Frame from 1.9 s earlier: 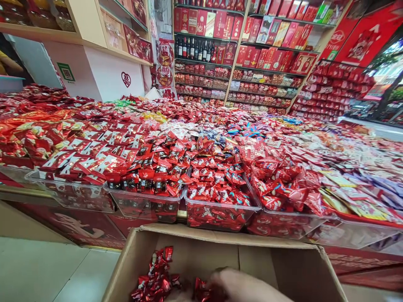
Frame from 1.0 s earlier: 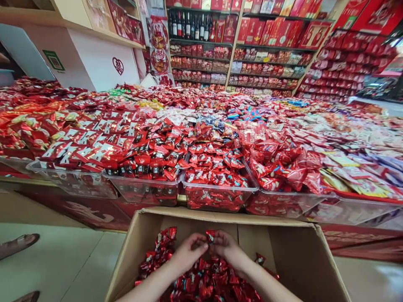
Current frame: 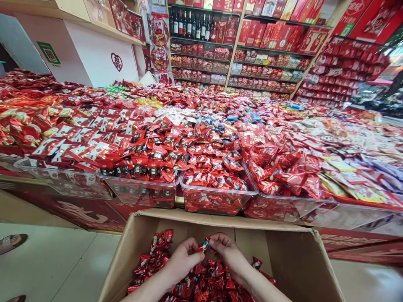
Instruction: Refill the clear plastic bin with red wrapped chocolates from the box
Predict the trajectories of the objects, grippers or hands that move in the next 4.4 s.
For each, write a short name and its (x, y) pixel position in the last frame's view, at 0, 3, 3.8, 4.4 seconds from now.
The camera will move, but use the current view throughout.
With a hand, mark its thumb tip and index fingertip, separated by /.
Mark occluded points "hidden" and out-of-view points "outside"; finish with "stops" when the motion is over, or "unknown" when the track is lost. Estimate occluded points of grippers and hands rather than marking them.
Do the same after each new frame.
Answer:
left hand: (204, 253)/(197, 253) (211, 243)/(210, 240) (213, 237)/(212, 232) (213, 241)/(210, 231)
right hand: (210, 239)/(210, 242) (209, 245)/(206, 236) (220, 244)/(217, 243) (215, 247)/(217, 247)

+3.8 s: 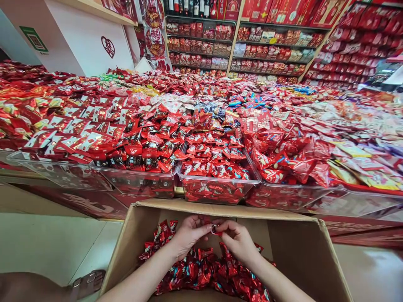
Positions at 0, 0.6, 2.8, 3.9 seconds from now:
left hand: (212, 226)/(212, 220) (212, 229)/(210, 220) (210, 249)/(206, 247) (209, 224)/(211, 219)
right hand: (220, 232)/(217, 232) (215, 235)/(217, 235) (212, 246)/(208, 244) (218, 231)/(216, 220)

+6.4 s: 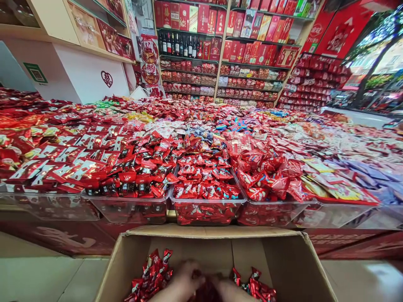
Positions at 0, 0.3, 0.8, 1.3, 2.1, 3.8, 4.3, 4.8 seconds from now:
red wrapped chocolate: hidden (204, 259) (205, 256) (204, 253) (216, 252) hidden hidden hidden
red wrapped chocolate: hidden hidden hidden hidden (194, 265) hidden hidden (203, 265)
right hand: outside/(203, 288) (208, 267)/(207, 253) (212, 259)/(210, 252) (219, 260)/(212, 262) (228, 254)/(215, 244) (231, 168)/(224, 174) (214, 171)/(214, 170) (212, 201)/(209, 205)

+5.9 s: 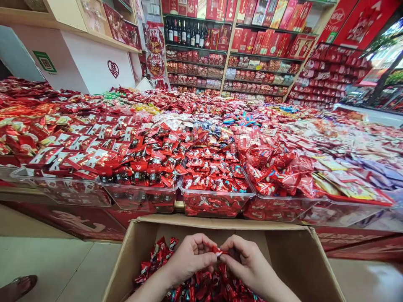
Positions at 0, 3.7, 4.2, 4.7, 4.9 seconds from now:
handful of red wrapped chocolates: hidden hidden hidden (201, 266) (194, 253)
right hand: (224, 257)/(223, 260) (189, 161)/(187, 158) (206, 260)/(196, 262) unknown

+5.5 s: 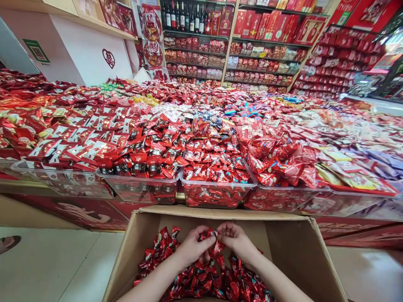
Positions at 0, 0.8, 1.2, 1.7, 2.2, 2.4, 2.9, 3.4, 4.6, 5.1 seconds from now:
handful of red wrapped chocolates: (207, 238) (202, 247) (203, 239) (201, 248) (205, 258) hidden hidden hidden hidden hidden
left hand: (216, 237)/(214, 236) (210, 237)/(213, 232) (208, 240)/(211, 233) (206, 250)/(214, 223) (214, 259)/(220, 224) (217, 247)/(221, 235) (217, 256)/(221, 238) (210, 255)/(216, 239) (214, 237)/(214, 221) (210, 240)/(213, 220)
right hand: (216, 236)/(218, 232) (221, 154)/(214, 154) (204, 147)/(200, 148) (215, 247)/(213, 244) (217, 243)/(219, 233) (218, 238)/(221, 228) (224, 239)/(221, 228) (216, 154)/(220, 147) (219, 240)/(219, 226) (220, 238)/(218, 238)

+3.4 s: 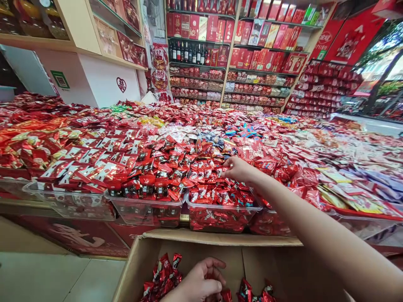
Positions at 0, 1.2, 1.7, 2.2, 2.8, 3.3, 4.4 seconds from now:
red wrapped chocolate: hidden (223, 262) (220, 270) (220, 275) hidden hidden hidden
left hand: (219, 289)/(225, 269) (223, 267)/(222, 247) (219, 271)/(221, 246) (222, 276)/(223, 250) (219, 268)/(223, 257) (221, 275)/(223, 263) (220, 274)/(222, 264)
right hand: (222, 175)/(225, 167) (229, 270)/(227, 254) (230, 268)/(227, 268) (229, 279)/(226, 279) (244, 180)/(242, 181) (239, 175)/(235, 175) (227, 172)/(217, 171)

